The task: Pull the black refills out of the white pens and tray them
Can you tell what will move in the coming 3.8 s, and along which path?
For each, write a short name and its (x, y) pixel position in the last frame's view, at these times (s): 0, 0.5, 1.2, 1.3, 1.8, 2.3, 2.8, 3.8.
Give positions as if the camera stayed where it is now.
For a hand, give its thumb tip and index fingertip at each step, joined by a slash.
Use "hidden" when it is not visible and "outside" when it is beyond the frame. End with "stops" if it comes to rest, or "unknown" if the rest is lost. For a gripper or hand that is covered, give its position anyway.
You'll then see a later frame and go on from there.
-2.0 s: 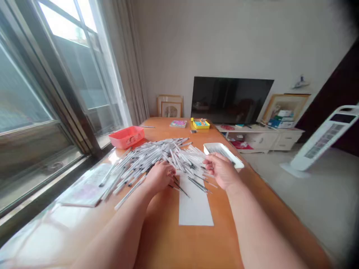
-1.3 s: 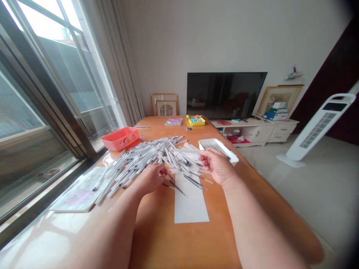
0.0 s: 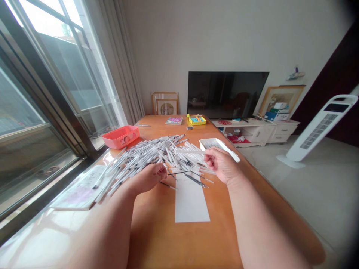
translucent white pen barrel: (200, 156) (207, 153) (205, 158) (205, 157) (193, 164) (182, 170) (177, 168) (182, 169)
black pen refill: (178, 173) (170, 161) (172, 164) (172, 164) (174, 169) hidden hidden hidden
left hand: (166, 175)/(166, 178) (159, 168)/(159, 169) (160, 171)/(160, 172) (160, 172)/(160, 172) (163, 173)/(164, 175) (165, 168)/(167, 165) (164, 161)/(166, 153) (149, 157)/(149, 154)
right hand: (207, 152)/(210, 157) (212, 152)/(216, 156) (209, 157)/(213, 160) (209, 157)/(214, 160) (201, 162)/(205, 165) (192, 175)/(192, 172) (186, 179)/(184, 177) (187, 176)/(186, 174)

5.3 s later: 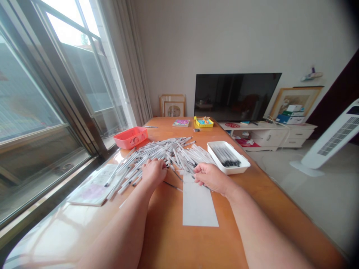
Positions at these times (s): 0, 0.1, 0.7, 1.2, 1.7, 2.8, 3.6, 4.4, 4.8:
left hand: (163, 169)/(164, 170) (162, 168)/(164, 170) (167, 156)/(168, 155) (171, 158)/(171, 156) (171, 159)/(172, 158) (172, 159)/(172, 160) (169, 156)/(169, 155) (171, 156)/(169, 153) (171, 155)/(169, 152)
right hand: (196, 178)/(195, 176) (196, 178)/(195, 177) (194, 181)/(191, 179) (193, 183)/(190, 179) (193, 184)/(191, 180) (194, 183)/(191, 181) (192, 169)/(192, 169) (190, 165)/(191, 171) (188, 166)/(189, 173)

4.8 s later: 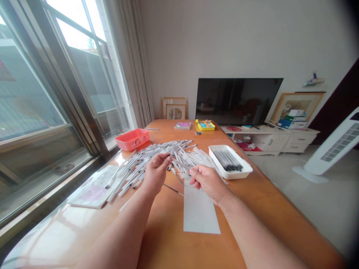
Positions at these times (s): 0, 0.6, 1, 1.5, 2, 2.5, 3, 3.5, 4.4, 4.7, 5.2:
translucent white pen barrel: (186, 172) (184, 169) (186, 169) (186, 168) (187, 168) (187, 168) (186, 171) (184, 173) (196, 176) stops
left hand: (173, 158)/(171, 155) (166, 155)/(167, 159) (167, 155)/(171, 155) (169, 157)/(172, 155) (169, 157)/(172, 155) (170, 157)/(173, 155) (169, 157)/(170, 160) (172, 159)/(172, 163) (161, 153)/(162, 156) (156, 173)/(162, 170) (156, 173)/(162, 172)
right hand: (190, 169)/(191, 177) (190, 170)/(190, 174) (193, 166)/(191, 178) (193, 165)/(191, 178) (193, 165)/(191, 178) (194, 165)/(191, 178) (193, 166)/(190, 181) (185, 176)/(185, 181) (195, 170)/(191, 172) (196, 169)/(194, 171) (197, 168)/(194, 170)

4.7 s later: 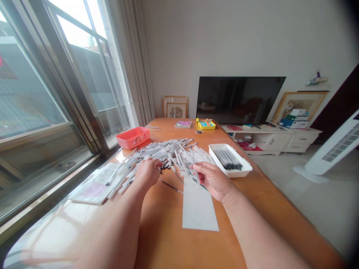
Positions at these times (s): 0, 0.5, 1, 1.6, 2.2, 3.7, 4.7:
translucent white pen barrel: (197, 174) (198, 174) (198, 174) (198, 174) (200, 160) (199, 160) (204, 155)
left hand: (156, 170)/(162, 168) (156, 171)/(162, 170) (175, 167)/(174, 169) (176, 170)/(175, 168) (182, 162)/(182, 163) (185, 164)/(183, 164) (190, 166)/(189, 164)
right hand: (195, 167)/(194, 169) (196, 166)/(194, 169) (197, 165)/(194, 168) (196, 166)/(193, 168) (201, 159)/(203, 158) (198, 159)/(195, 160) (191, 165)/(186, 166)

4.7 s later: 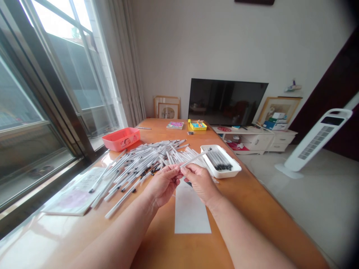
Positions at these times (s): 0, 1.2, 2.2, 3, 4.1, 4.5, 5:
translucent white pen barrel: (196, 158) (220, 159) hidden hidden hidden hidden hidden
left hand: (182, 169)/(181, 167) (173, 164)/(171, 164) (178, 166)/(180, 169) (163, 157)/(163, 160) (152, 155)/(151, 156) (144, 154)/(142, 154) (141, 155)/(140, 155)
right hand: (183, 168)/(178, 169) (227, 158)/(226, 155) (180, 177)/(182, 181) (224, 163)/(226, 162) (204, 162)/(202, 163) (177, 169)/(179, 171) (168, 178)/(170, 177)

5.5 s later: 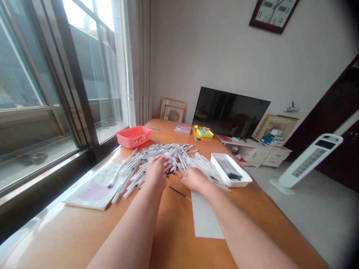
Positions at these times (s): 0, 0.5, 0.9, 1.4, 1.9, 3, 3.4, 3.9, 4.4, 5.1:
black pen refill: (182, 179) (192, 188) (201, 181) (211, 172) (211, 170) (215, 166) (224, 161) (220, 163) (214, 164) hidden
translucent white pen barrel: hidden hidden hidden hidden hidden (183, 165) (195, 169) (201, 170) (204, 169) (202, 172)
left hand: (167, 156)/(164, 157) (193, 168)/(187, 173) (186, 162)/(184, 166) (161, 169)/(162, 168) (186, 176)/(192, 166) (182, 170)/(184, 164) (197, 173)/(194, 170) (198, 175)/(197, 173) (201, 176)/(201, 174) (202, 177)/(201, 174)
right hand: (184, 182)/(186, 182) (190, 179)/(192, 182) (199, 174)/(199, 178) (210, 167)/(209, 170) (212, 166)/(209, 169) (216, 163)/(214, 167) (235, 157)/(232, 159) (230, 157)/(227, 160) (218, 161)/(215, 166) (212, 163)/(207, 164)

